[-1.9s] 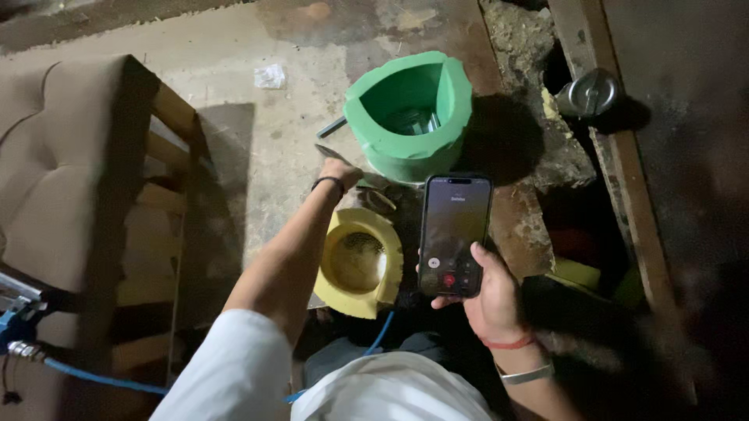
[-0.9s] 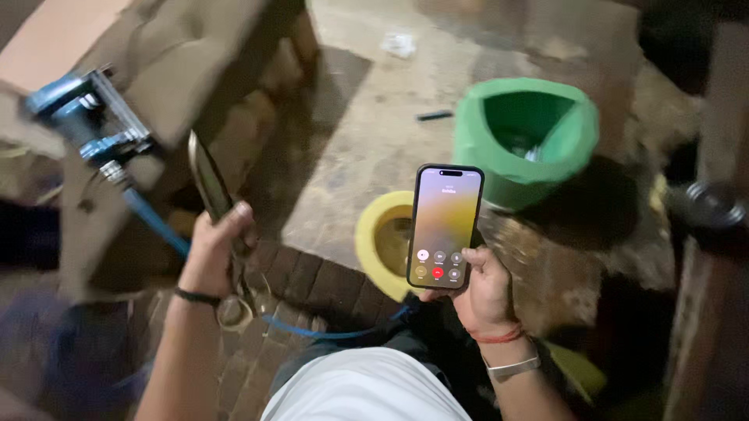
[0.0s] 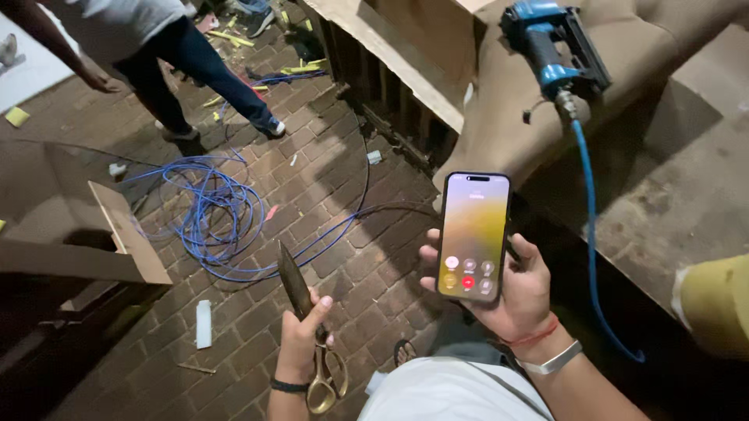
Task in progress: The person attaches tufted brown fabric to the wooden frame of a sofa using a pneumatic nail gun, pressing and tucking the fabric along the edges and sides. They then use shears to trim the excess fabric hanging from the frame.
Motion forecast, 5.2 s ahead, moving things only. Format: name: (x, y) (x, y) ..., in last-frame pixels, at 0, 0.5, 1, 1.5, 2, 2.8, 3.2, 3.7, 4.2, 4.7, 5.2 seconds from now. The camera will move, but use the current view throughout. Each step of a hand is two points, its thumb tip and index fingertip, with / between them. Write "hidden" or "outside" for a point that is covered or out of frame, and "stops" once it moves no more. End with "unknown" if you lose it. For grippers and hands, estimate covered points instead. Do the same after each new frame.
black smartphone: (473, 237) (398, 190) (398, 153) hidden hidden hidden hidden hidden hidden hidden hidden
large brass-handled shears: (311, 330) (300, 257) (315, 152) (322, 114) (344, 137) (397, 178) (415, 206) (411, 188) (413, 273) (409, 292) (441, 283)
left hand: (327, 302)/(318, 303) (323, 234)/(310, 238) (333, 150)/(324, 151) (340, 120)/(341, 117) (355, 147)/(357, 145) (416, 180)/(418, 182) (414, 218)/(432, 208) (416, 197)/(439, 182) (442, 220)/(439, 236) (446, 226)/(444, 223) (444, 229)/(449, 227)
right hand: (519, 237)/(456, 224) (421, 175)/(380, 175) (400, 141)/(387, 139) (368, 301)/(376, 313) (361, 293)/(361, 321) (352, 229)/(366, 223) (380, 233)/(385, 242) (383, 208)/(398, 218) (383, 280)/(380, 291) (380, 293)/(375, 303) (408, 288)/(408, 303)

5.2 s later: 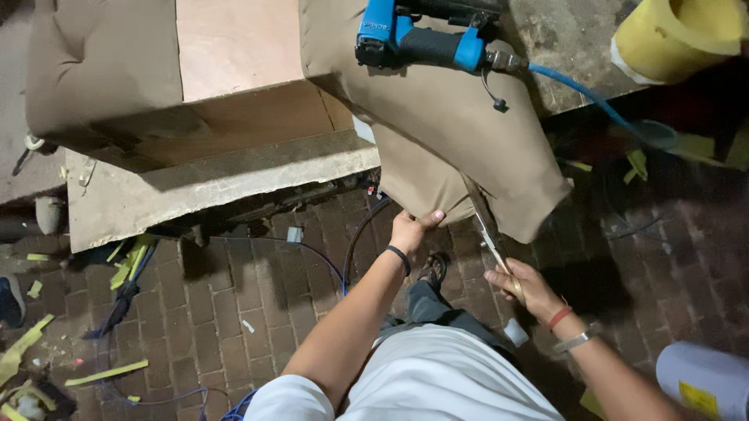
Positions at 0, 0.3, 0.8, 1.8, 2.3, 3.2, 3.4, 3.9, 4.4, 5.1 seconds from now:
large brass-handled shears: (490, 240) (495, 239) (488, 212) (435, 165) (423, 156) (392, 142) (391, 143) (382, 152) (374, 198) (521, 201)
small piece of brown fabric: (424, 187) (421, 185) (424, 185) (407, 172) (394, 174) (368, 182) (351, 182) (317, 222) (305, 248) (288, 284)
left hand: (442, 211)/(436, 205) (444, 211)/(436, 204) (443, 215)/(436, 206) (414, 224)/(406, 212) (398, 232)/(389, 218) (370, 246)/(360, 232) (344, 239)/(335, 226) (302, 246)/(296, 241) (265, 254)/(264, 249) (358, 228)/(361, 223)
right hand: (487, 274)/(499, 281) (497, 277)/(517, 289) (499, 244)/(513, 257) (440, 196)/(463, 209) (423, 176)/(452, 193) (396, 167)/(428, 178) (395, 166)/(424, 179) (391, 178)/(412, 193) (389, 221)/(408, 236) (502, 244)/(504, 256)

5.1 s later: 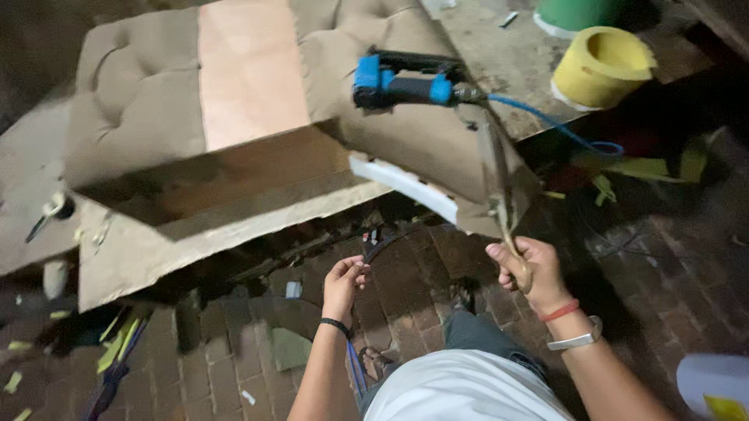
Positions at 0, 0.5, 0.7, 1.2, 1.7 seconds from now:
large brass-handled shears: (501, 205) (556, 76) (517, 84) (483, 94) (514, 69)
left hand: (360, 260)/(362, 255) (471, 148)/(465, 137) (481, 136)/(471, 123) (452, 151)/(449, 137) (460, 151)/(456, 134)
right hand: (493, 248)/(497, 260) (547, 103)/(552, 117) (501, 103)/(511, 114) (479, 123)/(482, 117) (425, 105)/(413, 84)

